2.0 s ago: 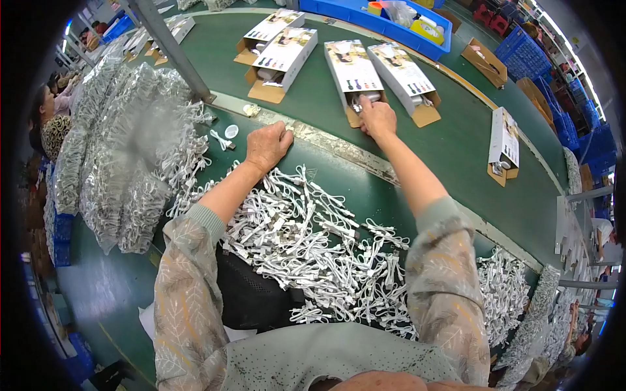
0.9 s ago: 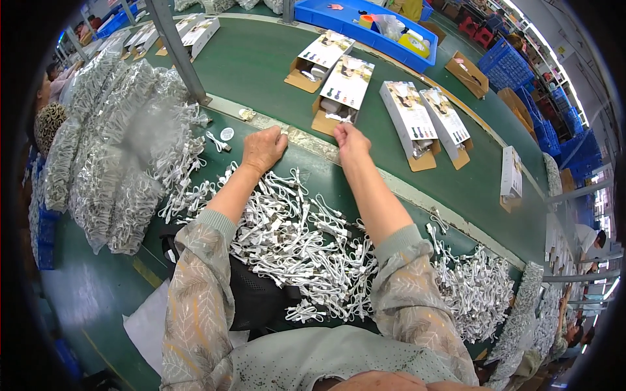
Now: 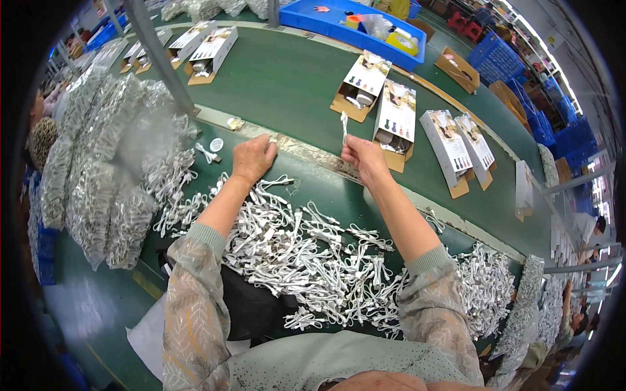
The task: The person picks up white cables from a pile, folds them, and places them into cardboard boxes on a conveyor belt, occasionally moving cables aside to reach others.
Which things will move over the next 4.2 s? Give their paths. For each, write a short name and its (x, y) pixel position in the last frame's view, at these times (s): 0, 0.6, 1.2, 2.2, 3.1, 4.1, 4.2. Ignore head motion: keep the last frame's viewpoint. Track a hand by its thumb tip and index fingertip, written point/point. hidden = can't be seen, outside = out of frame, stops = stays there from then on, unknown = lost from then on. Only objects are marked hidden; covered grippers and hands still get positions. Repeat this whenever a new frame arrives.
folded white cable: (321, 215) (321, 215) (350, 243) (353, 163) hidden hidden hidden
folded white cable: hidden hidden hidden hidden (357, 197) (372, 92) (372, 92)
left hand: (272, 144)/(264, 149) (313, 180)/(305, 184) (317, 190)/(309, 194) (304, 174)/(296, 177) (249, 106)/(241, 113) (263, 136)/(255, 144) (260, 133)/(251, 140)
right hand: (347, 137)/(344, 141) (390, 178)/(388, 186) (347, 251)/(354, 247) (345, 171)/(342, 173) (368, 207)/(372, 199) (362, 107)/(365, 113) (361, 113)/(364, 119)

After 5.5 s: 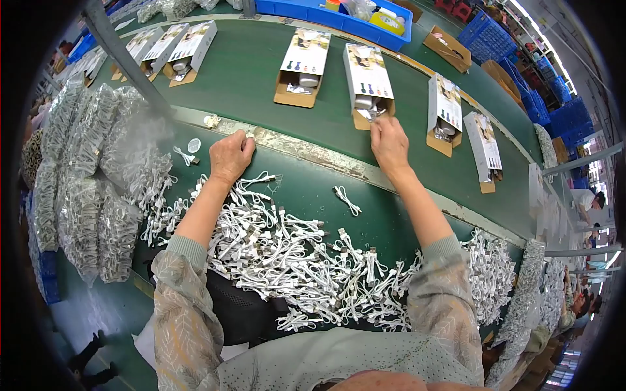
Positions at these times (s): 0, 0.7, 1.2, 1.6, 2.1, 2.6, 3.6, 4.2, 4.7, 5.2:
folded white cable: (346, 200) (378, 140) hidden hidden hidden hidden hidden hidden hidden hidden
folded white cable: hidden hidden hidden (406, 277) (389, 201) (388, 173) hidden hidden hidden hidden
folded white cable: (256, 180) (256, 180) (256, 180) (256, 180) (256, 180) (256, 180) (404, 185) hidden hidden hidden
folded white cable: hidden hidden hidden hidden hidden hidden hidden (320, 237) (349, 184) hidden
folded white cable: hidden hidden hidden hidden hidden hidden hidden (345, 271) (400, 179) hidden
left hand: (250, 139)/(241, 146) (291, 167)/(283, 172) (317, 188)/(310, 191) (317, 186)/(309, 190) (316, 186)/(308, 189) (315, 186)/(305, 190) (315, 191)/(307, 192) (310, 235)/(310, 232) (344, 189)/(338, 187) (388, 173)/(389, 162)
right hand: (372, 126)/(376, 122) (381, 145)/(385, 147) (443, 275)/(456, 261) (412, 283)/(412, 276) (386, 207)/(382, 210) (397, 170)/(398, 173) (396, 180)/(394, 186) (354, 272)/(355, 269) (401, 186)/(401, 188) (417, 186)/(423, 188)

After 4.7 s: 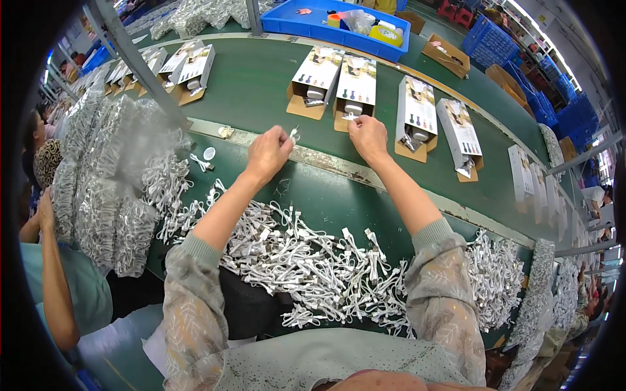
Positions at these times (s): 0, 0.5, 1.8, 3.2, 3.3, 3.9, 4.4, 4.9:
pile of white cables: (313, 269) (313, 269) (313, 269) (313, 269) (313, 269) (292, 252) (316, 260) (316, 260)
folded white cable: hidden hidden hidden hidden hidden hidden (263, 167) (314, 187)
left hand: (289, 142)/(283, 142) (335, 114)/(333, 102) (258, 174)/(242, 148) (195, 134)/(183, 124) (184, 133)/(172, 126) (239, 207)/(254, 193) (263, 181)/(268, 165) (312, 188)/(320, 181)
right hand: (352, 123)/(354, 126) (370, 120)/(379, 121) (387, 248)/(386, 238) (361, 241)/(358, 231) (347, 204)/(344, 190) (307, 224)/(307, 215) (413, 148)/(416, 151) (336, 168)/(336, 168)

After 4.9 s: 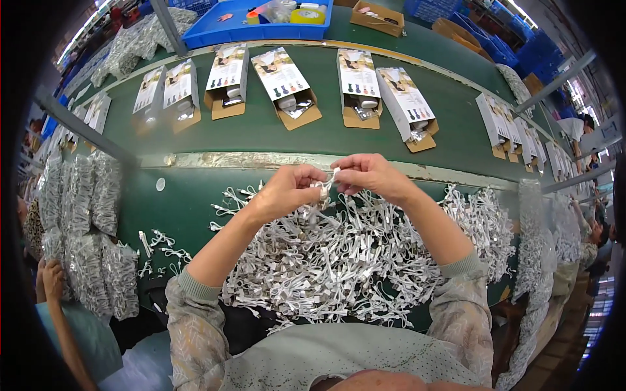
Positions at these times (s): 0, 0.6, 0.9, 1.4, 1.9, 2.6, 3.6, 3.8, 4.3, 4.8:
folded white cable: (320, 191) (345, 112) (364, 111) hidden hidden hidden hidden hidden hidden hidden
folded white cable: (333, 177) (395, 115) hidden hidden hidden hidden hidden hidden hidden hidden
folded white cable: hidden hidden hidden (295, 173) (299, 127) (333, 119) hidden hidden hidden hidden
folded white cable: hidden hidden hidden (294, 206) (340, 156) hidden hidden hidden hidden hidden
folded white cable: hidden hidden hidden hidden hidden hidden (314, 167) (311, 166) (247, 132) (284, 115)
folded white cable: hidden hidden hidden hidden hidden hidden (364, 139) (363, 117) hidden hidden
left hand: (320, 193)/(323, 183) (350, 131)/(356, 125) (346, 128)/(354, 119) (286, 181)/(282, 176) (296, 141)/(290, 143) (332, 164)/(339, 159) (297, 181)/(295, 190) (296, 178)/(294, 187) (242, 147)/(240, 152) (278, 131)/(279, 127)
right hand: (341, 168)/(336, 166) (398, 121)/(401, 118) (406, 126)/(406, 118) (309, 217)/(306, 211) (349, 163)/(346, 164) (374, 151)/(376, 149) (371, 134)/(370, 135) (368, 122)/(370, 120) (362, 140)/(363, 139) (307, 208)/(305, 202)

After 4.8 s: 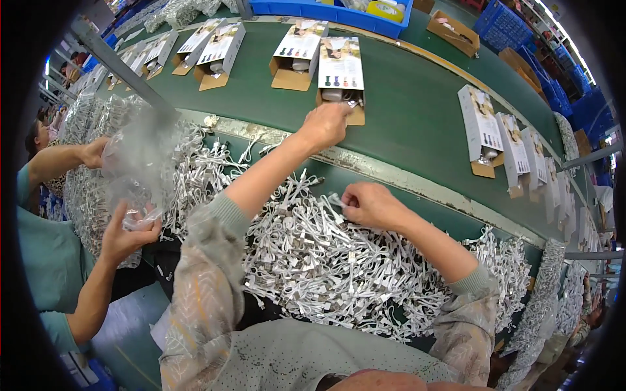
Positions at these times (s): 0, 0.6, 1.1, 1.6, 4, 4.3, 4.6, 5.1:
folded white cable: (336, 201) (365, 135) (388, 87) hidden hidden hidden hidden hidden
folded white cable: hidden (322, 158) (323, 133) (304, 87) hidden hidden hidden hidden
folded white cable: hidden hidden hidden hidden (319, 166) (283, 86) (308, 90) hidden
left hand: (340, 119)/(342, 114) (317, 149)/(317, 152) (299, 139)/(296, 135) (293, 91)/(296, 87) (314, 170)/(306, 171) (280, 96)/(275, 95) (305, 89)/(305, 83) (253, 137)/(247, 137)
right hand: (348, 211)/(348, 202) (365, 132)/(360, 135) (363, 85)/(360, 87) (330, 179)/(330, 168) (354, 158)/(364, 169) stops

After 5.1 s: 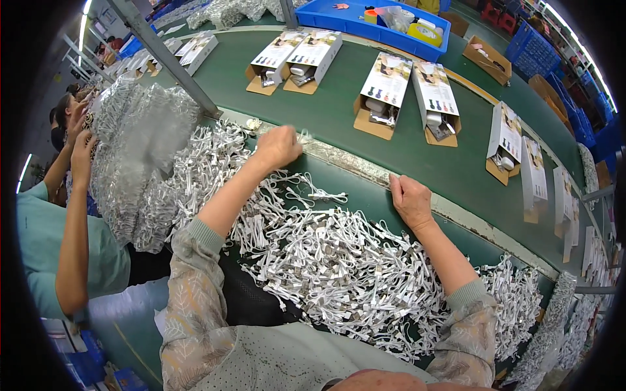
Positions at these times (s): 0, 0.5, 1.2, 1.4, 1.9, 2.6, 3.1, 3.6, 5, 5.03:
folded white cable: (304, 139) (339, 86) hidden hidden hidden hidden hidden hidden hidden hidden
folded white cable: hidden hidden (315, 170) (327, 146) (378, 112) hidden hidden hidden hidden hidden
folded white cable: hidden hidden (334, 166) (354, 153) (354, 153) (356, 151) (301, 85) hidden hidden hidden
left hand: (296, 144)/(289, 144) (338, 89)/(334, 84) (298, 173)/(296, 169) (313, 148)/(310, 145) (371, 121)/(366, 114) (340, 152)/(336, 153) (294, 91)/(291, 90) (336, 236)/(346, 194) (335, 191)/(334, 188) (334, 191)/(334, 188)
right hand: (392, 179)/(401, 191) (391, 182)/(400, 194) (393, 179)/(402, 192) (392, 180)/(401, 193) (391, 180)/(399, 193) (391, 178)/(399, 190) (392, 179)/(401, 192) (357, 234)/(359, 204) (397, 146)/(396, 146) (395, 140)/(394, 140)

